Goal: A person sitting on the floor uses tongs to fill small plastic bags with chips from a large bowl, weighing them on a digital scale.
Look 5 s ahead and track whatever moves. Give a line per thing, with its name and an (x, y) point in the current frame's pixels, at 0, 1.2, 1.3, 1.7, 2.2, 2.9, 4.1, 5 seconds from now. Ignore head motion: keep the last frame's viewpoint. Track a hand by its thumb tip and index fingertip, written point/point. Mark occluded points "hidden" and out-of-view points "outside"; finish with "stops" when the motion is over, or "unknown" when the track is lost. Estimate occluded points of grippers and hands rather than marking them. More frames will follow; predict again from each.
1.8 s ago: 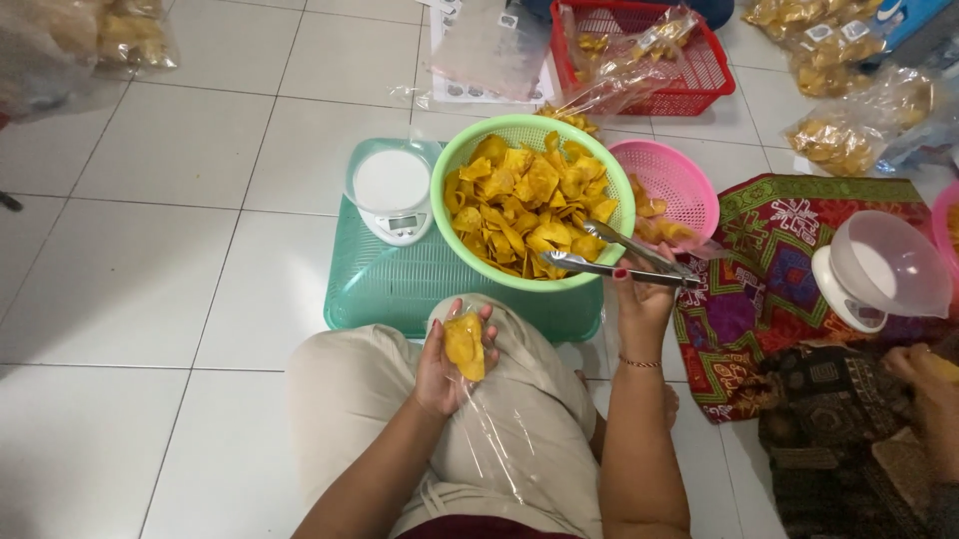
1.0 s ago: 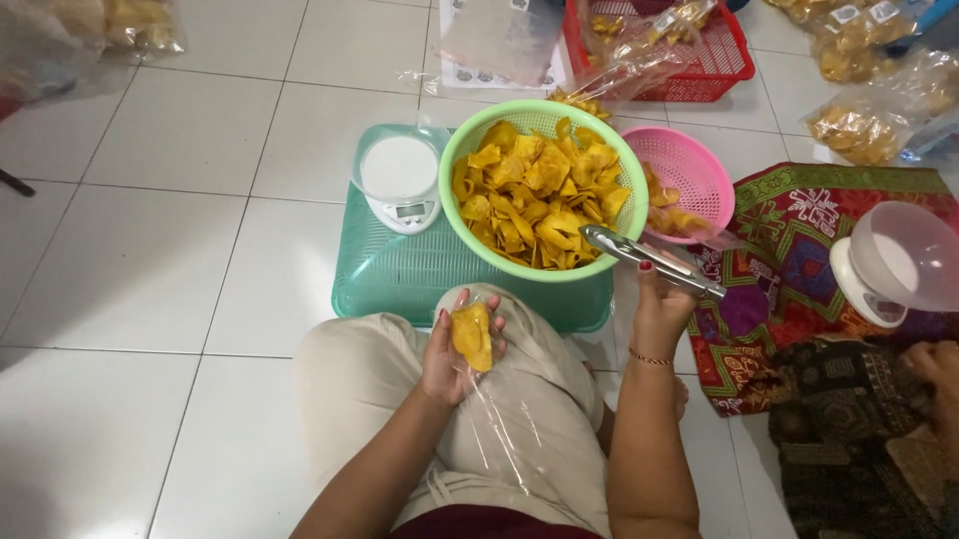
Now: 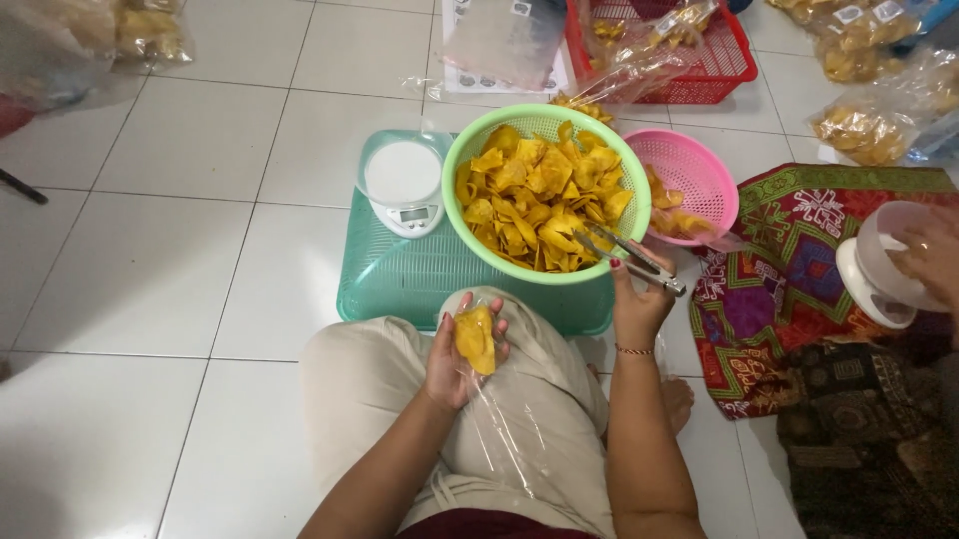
metal tongs: (629, 259) (733, 393) (738, 405) (579, 347) (551, 334) (564, 336) (639, 326) (614, 329)
small clear plastic bag of chips: (489, 377) (430, 252) (428, 251) (461, 280) (473, 288) (478, 294) (428, 274) (449, 297)
yellow chip: (560, 234) (571, 320) (574, 329) (469, 268) (447, 268) hidden hidden hidden
left hand: (446, 315)/(470, 292) (321, 220)/(345, 186) (321, 221)/(345, 187) (367, 238)/(387, 202) (381, 255)/(399, 221) (378, 266)/(406, 245) (357, 260)/(369, 239) (355, 269)/(350, 250)
right hand: (609, 255)/(638, 249) (735, 421)/(766, 380) (735, 429)/(771, 401) (566, 365)/(603, 351) (538, 352)/(569, 341) (548, 352)/(576, 339) (620, 358)/(660, 312) (599, 342)/(615, 321)

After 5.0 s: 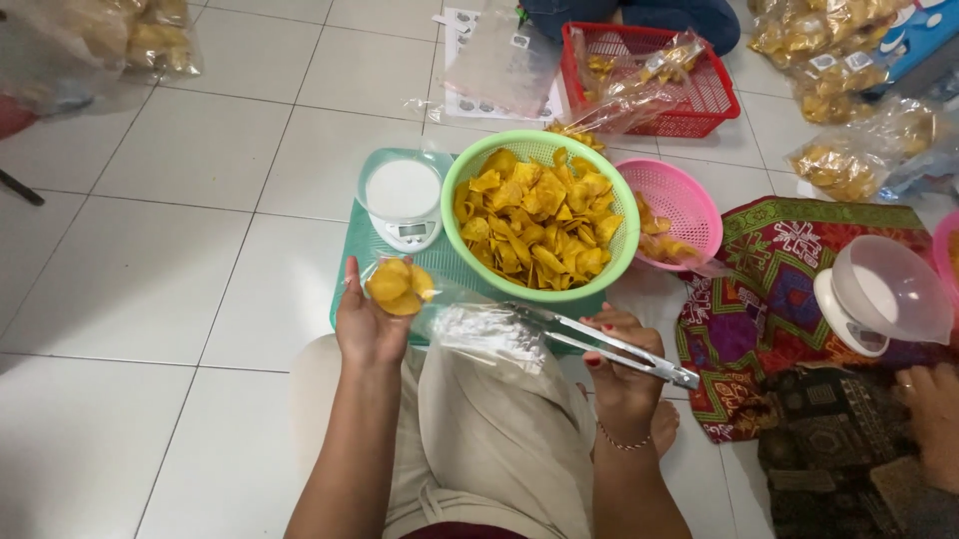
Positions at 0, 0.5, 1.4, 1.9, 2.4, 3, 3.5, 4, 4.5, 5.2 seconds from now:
metal tongs: (602, 344) (582, 349) (606, 372) (556, 396) (581, 396) (682, 329) (685, 301) (674, 281) (614, 268) (589, 241)
small clear plastic bag of chips: (442, 311) (422, 308) (395, 319) (414, 323) (417, 321) (480, 342) (489, 342) (492, 347) stops
left hand: (351, 280)/(348, 262) (313, 286)/(357, 254) (321, 291)/(352, 275) (361, 290)/(371, 281) (365, 292)/(376, 282) (441, 308)/(464, 290) (435, 307)/(473, 294) (435, 306)/(475, 294) (428, 310)/(466, 294) (429, 311)/(463, 293)
right hand: (587, 357)/(603, 337) (576, 367)/(590, 346) (582, 411)/(613, 347) (533, 417)/(554, 394) (560, 422)/(583, 394) (690, 373)/(705, 298) (718, 322)/(697, 291) (730, 310)/(690, 297) (591, 268)/(616, 256) (570, 240)/(588, 231)

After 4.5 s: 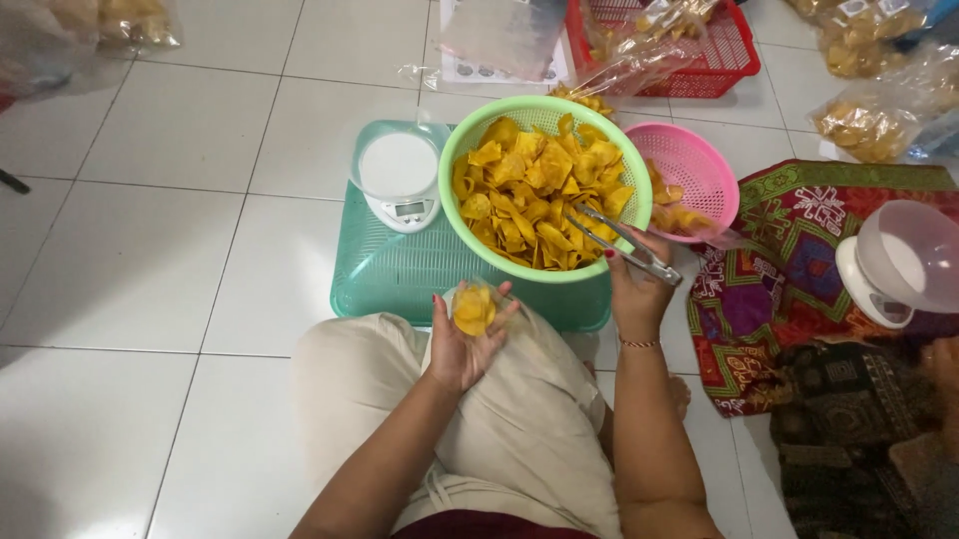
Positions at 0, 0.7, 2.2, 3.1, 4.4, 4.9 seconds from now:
metal tongs: (625, 246) (599, 216) (628, 273) (715, 329) (753, 367) (693, 379)
small clear plastic bag of chips: (498, 332) (497, 332) (503, 337) (507, 337) (480, 303) (457, 295)
yellow chip: hidden hidden (554, 241) (602, 275) (624, 289) (561, 312)
left hand: (430, 293)/(469, 275) (431, 294)/(467, 274) (432, 294)/(469, 274) (443, 293)/(470, 274) (398, 274)/(409, 246) (371, 272)/(379, 255)
right hand: (601, 246)/(628, 232) (578, 216)/(597, 206) (612, 276)/(633, 266) (701, 341)/(722, 321) (751, 383)/(780, 361) (663, 394)/(700, 363)

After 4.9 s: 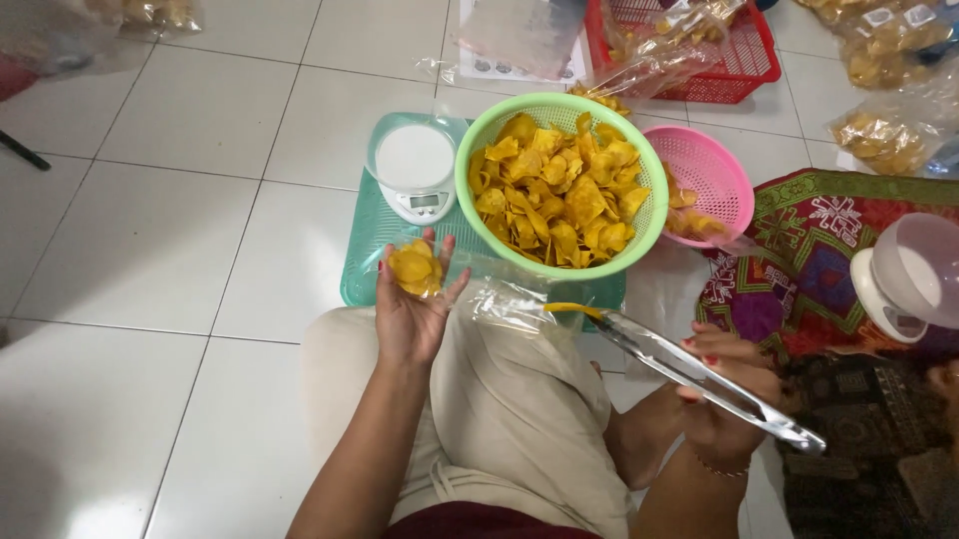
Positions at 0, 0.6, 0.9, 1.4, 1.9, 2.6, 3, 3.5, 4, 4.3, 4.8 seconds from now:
metal tongs: (704, 380) (593, 364) (605, 381) (628, 367) (604, 360) (609, 369) (589, 360) (638, 355) (677, 349) (642, 349) (611, 350)
small clear plastic bag of chips: (468, 287) (489, 289) (474, 296) (469, 307) (487, 309) (496, 311) (487, 310) (460, 290) (456, 289) (462, 298) (451, 285)
yellow chip: (574, 308) (501, 296) (491, 302) (498, 302) (498, 283) (499, 293) (487, 290) hidden hidden hidden hidden
left hand: (383, 261)/(391, 245) (418, 271)/(412, 240) (394, 277)/(408, 240) (415, 289)/(410, 236) (448, 288)/(444, 245) (467, 304)/(473, 266) (465, 304)/(480, 274) (414, 286)/(423, 263) (401, 282)/(411, 264) (407, 283)/(423, 267) (381, 277)/(415, 258)
right hand: (673, 394)/(712, 364) (566, 369)/(598, 355) (584, 393)/(619, 377) (616, 385)/(639, 363) (585, 374)/(619, 355) (596, 383)/(623, 355) (570, 374)/(601, 351) (609, 370)/(641, 336) (651, 376)/(698, 329) (619, 359)/(647, 343) (594, 360)/(616, 341)

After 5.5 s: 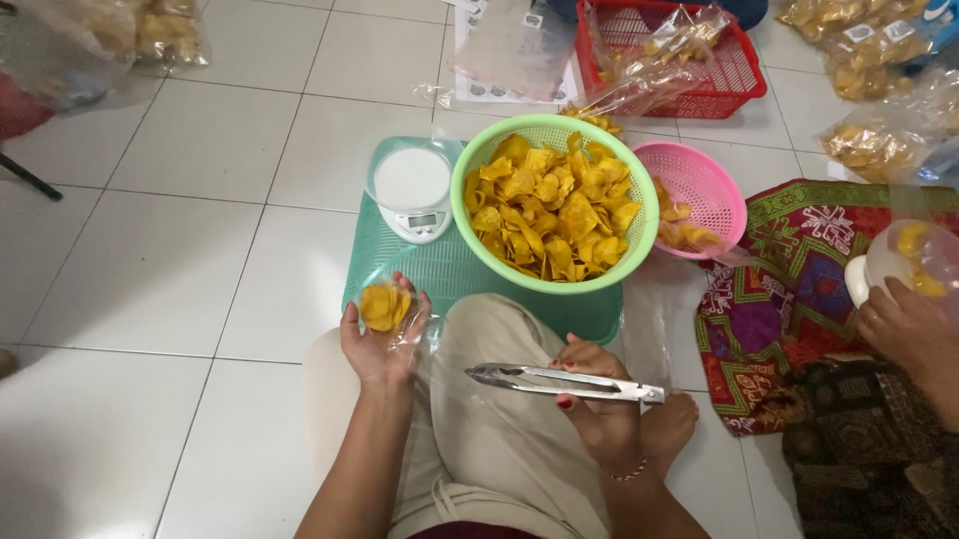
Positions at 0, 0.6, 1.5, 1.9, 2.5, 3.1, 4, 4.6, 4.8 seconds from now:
metal tongs: (566, 383) (678, 346) (645, 431) (842, 309) (696, 261) (620, 252) stops
small clear plastic bag of chips: (408, 326) (476, 265) (473, 297) (516, 342) (499, 363) stops
left hand: (352, 304)/(385, 276) (406, 233)/(440, 210) (424, 262)/(451, 252) (464, 299)/(505, 285) (460, 304)/(503, 287) (451, 310)/(501, 294) (451, 311)/(510, 299) stops
right hand: (556, 397)/(569, 370) (691, 378)/(691, 324) (622, 441)/(650, 420) (810, 341)/(902, 295) (649, 281)/(716, 226) (587, 260)/(632, 223) (579, 265)/(625, 223) (574, 271)/(622, 220) (575, 273)/(624, 221)

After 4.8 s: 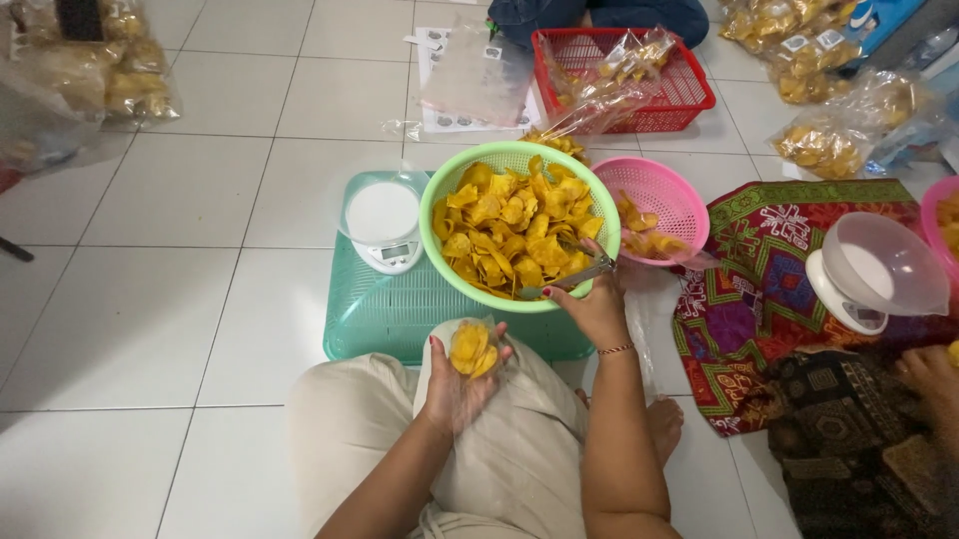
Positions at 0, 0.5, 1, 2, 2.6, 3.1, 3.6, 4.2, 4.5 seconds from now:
metal tongs: (578, 271) (580, 271) (581, 273) (582, 272) (582, 274) (589, 271) (554, 275) (589, 267) (629, 265)
right hand: (544, 291)/(585, 238) (544, 286)/(583, 239) (543, 290)/(584, 244) (540, 284)/(584, 247) (546, 289)/(584, 244) (555, 284)/(597, 248) (528, 280)/(551, 259) (564, 264)/(584, 261) (609, 261)/(625, 260)

